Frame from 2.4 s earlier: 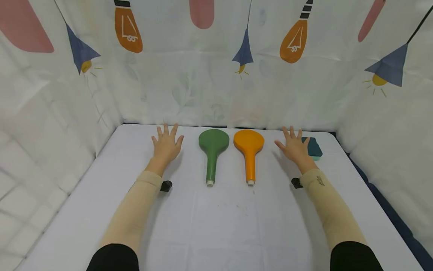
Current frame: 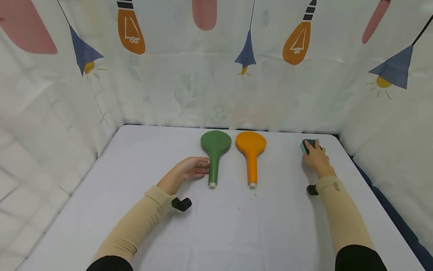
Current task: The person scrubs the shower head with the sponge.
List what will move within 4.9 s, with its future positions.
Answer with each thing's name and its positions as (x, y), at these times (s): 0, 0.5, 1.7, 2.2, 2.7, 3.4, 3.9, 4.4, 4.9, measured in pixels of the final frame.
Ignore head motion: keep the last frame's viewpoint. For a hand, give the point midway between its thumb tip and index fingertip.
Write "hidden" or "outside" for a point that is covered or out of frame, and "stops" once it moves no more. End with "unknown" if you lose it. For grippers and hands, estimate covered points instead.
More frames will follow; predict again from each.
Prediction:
green shower head: (215, 151) (214, 150) (211, 147) (212, 142) (214, 139) (211, 136) (213, 136) (213, 135) (212, 144)
teal sponge: (310, 148) (309, 148) (289, 139) (269, 132) (250, 129) (237, 124) (236, 127) (231, 127) (218, 133)
left hand: (201, 162) (200, 162) (198, 158) (197, 154) (197, 152) (194, 147) (196, 149) (195, 148) (198, 150)
right hand: (302, 147) (303, 148) (281, 141) (263, 136) (244, 133) (232, 128) (230, 132) (224, 135) (213, 144)

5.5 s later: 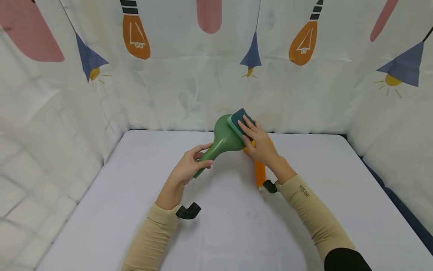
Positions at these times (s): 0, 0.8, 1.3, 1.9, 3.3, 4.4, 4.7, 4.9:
green shower head: (223, 140) (219, 147) (224, 143) (222, 141) (217, 145) (221, 139) (220, 150) (224, 142)
teal sponge: (242, 123) (227, 135) (236, 122) (246, 127) (230, 132) (242, 127) (228, 134) (240, 124)
right hand: (234, 130) (219, 147) (227, 128) (238, 134) (222, 143) (233, 136) (220, 145) (231, 134)

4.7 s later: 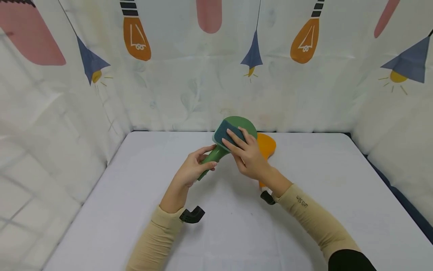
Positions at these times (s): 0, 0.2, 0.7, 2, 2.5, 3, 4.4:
green shower head: (221, 151) (225, 143) (226, 142) (226, 144) (222, 145) (225, 144) (220, 151)
teal sponge: (229, 135) (241, 125) (252, 122) (246, 119) (227, 124) (244, 121) (221, 132)
right hand: (221, 146) (232, 134) (243, 127) (236, 121) (218, 131) (234, 127) (212, 141)

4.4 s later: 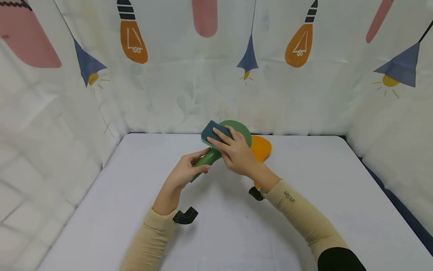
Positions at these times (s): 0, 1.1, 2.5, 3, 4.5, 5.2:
green shower head: (215, 154) (216, 151) (218, 146) (211, 147) (214, 144) (214, 143)
teal sponge: (216, 135) (220, 133) (239, 128) (227, 140) (234, 149) (233, 148)
right hand: (207, 143) (212, 140) (229, 132) (221, 152) (229, 162) (227, 162)

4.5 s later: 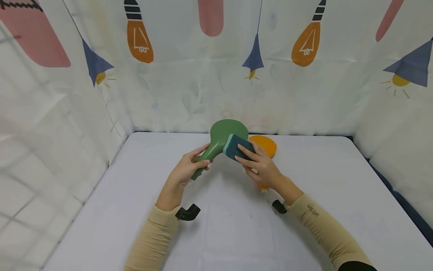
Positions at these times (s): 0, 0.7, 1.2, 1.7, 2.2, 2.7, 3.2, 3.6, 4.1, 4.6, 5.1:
green shower head: (219, 143) (219, 142) (218, 141) (214, 143) (221, 143) (220, 146) (225, 149) (224, 154) (223, 145) (218, 140) (212, 133)
teal sponge: (239, 148) (238, 148) (252, 140) (229, 145) (247, 135) (234, 137) (243, 127) (225, 133) (251, 126) (256, 130) (254, 133)
left hand: (202, 153) (202, 153) (200, 152) (201, 153) (204, 155) (206, 156) (208, 160) (211, 161) (204, 157) (200, 151) (200, 149)
right hand: (233, 162) (232, 162) (246, 151) (224, 158) (241, 145) (229, 147) (234, 134) (216, 139) (244, 129) (250, 133) (249, 137)

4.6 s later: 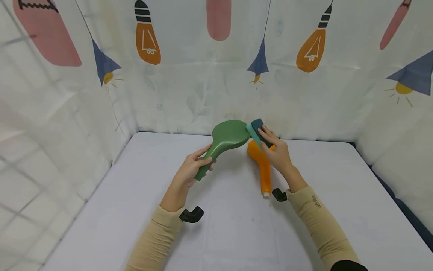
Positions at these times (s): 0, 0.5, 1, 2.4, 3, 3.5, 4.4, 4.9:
green shower head: (223, 142) (216, 134) (222, 138) (227, 146) (233, 150) (229, 155) (225, 146) (222, 147)
teal sponge: (260, 133) (258, 136) (256, 136) (238, 139) (253, 128) (227, 139) (252, 135) (233, 145)
left hand: (205, 152) (204, 150) (208, 153) (213, 155) (217, 159) (217, 161) (209, 155) (208, 153)
right hand: (254, 136) (253, 140) (251, 140) (229, 150) (242, 135) (220, 150) (243, 141) (225, 154)

